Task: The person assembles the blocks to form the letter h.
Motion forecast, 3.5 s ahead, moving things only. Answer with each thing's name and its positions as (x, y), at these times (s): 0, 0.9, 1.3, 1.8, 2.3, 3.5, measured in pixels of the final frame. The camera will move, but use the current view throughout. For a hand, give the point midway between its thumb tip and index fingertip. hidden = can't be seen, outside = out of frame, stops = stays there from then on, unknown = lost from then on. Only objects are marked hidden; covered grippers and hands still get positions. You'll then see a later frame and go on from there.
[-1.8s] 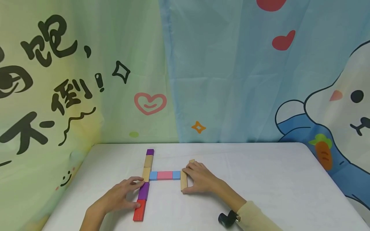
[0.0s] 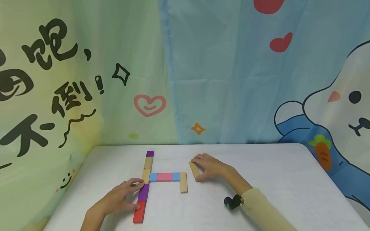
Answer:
long plain wooden block: (195, 170) (195, 170) (194, 169) (193, 187) (188, 202) (184, 204)
right hand: (197, 169) (196, 169) (196, 167) (195, 185) (189, 198) (186, 201)

